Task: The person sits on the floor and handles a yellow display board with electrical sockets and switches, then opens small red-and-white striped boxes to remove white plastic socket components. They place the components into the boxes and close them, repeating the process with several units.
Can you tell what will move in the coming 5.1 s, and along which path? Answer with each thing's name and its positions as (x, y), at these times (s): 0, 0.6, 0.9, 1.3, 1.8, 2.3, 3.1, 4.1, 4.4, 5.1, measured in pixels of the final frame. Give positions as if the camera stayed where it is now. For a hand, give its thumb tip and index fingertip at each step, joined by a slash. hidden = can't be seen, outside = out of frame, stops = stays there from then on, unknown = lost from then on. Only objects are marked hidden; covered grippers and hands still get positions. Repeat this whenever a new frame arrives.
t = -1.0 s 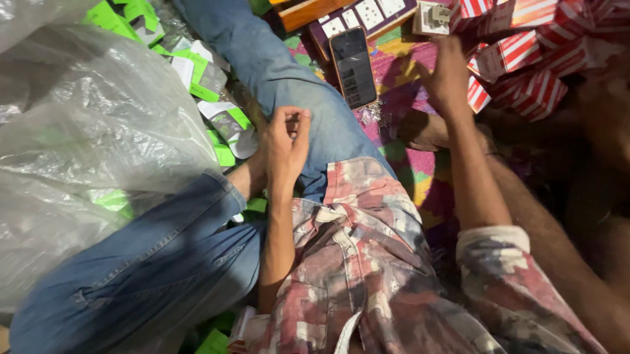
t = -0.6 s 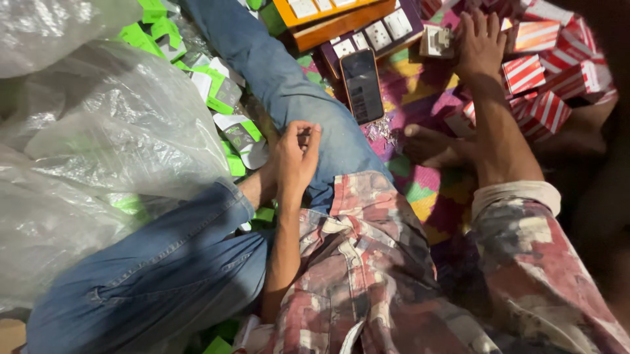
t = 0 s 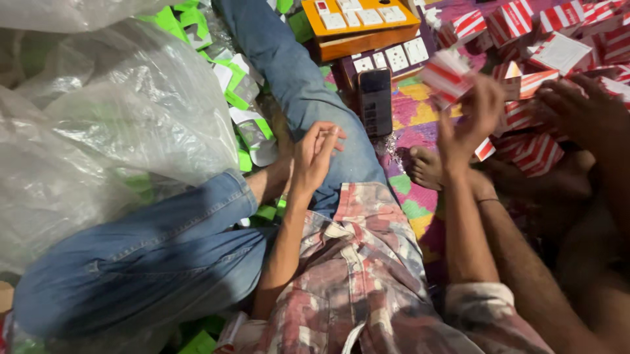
red-and-white striped box: (448, 77) (335, 127) (334, 129) (337, 131) (330, 134) (335, 134) (330, 141) (342, 139) (341, 147) (365, 158)
left hand: (333, 128)/(338, 124) (321, 129)/(312, 101) (327, 133)/(313, 101) (336, 138)/(314, 101) (349, 146)/(314, 111) (349, 148)/(313, 115) (351, 151)/(329, 123) (353, 153)/(321, 122) (349, 143)/(323, 116) (370, 164)/(365, 137)
right hand: (437, 101)/(467, 77) (364, 139)/(369, 106) (358, 145)/(366, 108) (359, 149)/(368, 105) (357, 153)/(359, 107) (371, 151)/(369, 105) (357, 158)/(352, 119) (374, 149)/(389, 118) (406, 132)/(401, 112) (404, 131)/(400, 115)

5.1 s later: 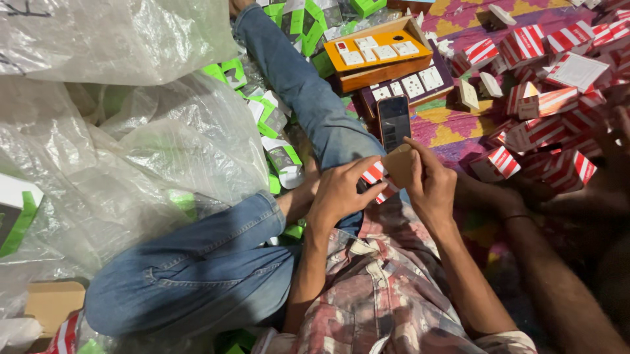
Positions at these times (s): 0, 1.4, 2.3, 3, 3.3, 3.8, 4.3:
red-and-white striped box: (379, 178) (358, 193) (356, 176) (369, 173) (385, 186) (401, 201) (321, 167)
left hand: (384, 183)/(378, 159) (339, 166)/(346, 160) (331, 146)/(342, 149) (366, 167)/(343, 144) (402, 195)/(393, 162) (412, 202)/(402, 174) (292, 155)/(308, 139)
right hand: (415, 152)/(410, 138) (373, 182)/(371, 166) (382, 189)/(391, 192) (396, 164)/(385, 157) (399, 165)/(374, 162) (400, 178)/(389, 171) (405, 164)/(392, 175)

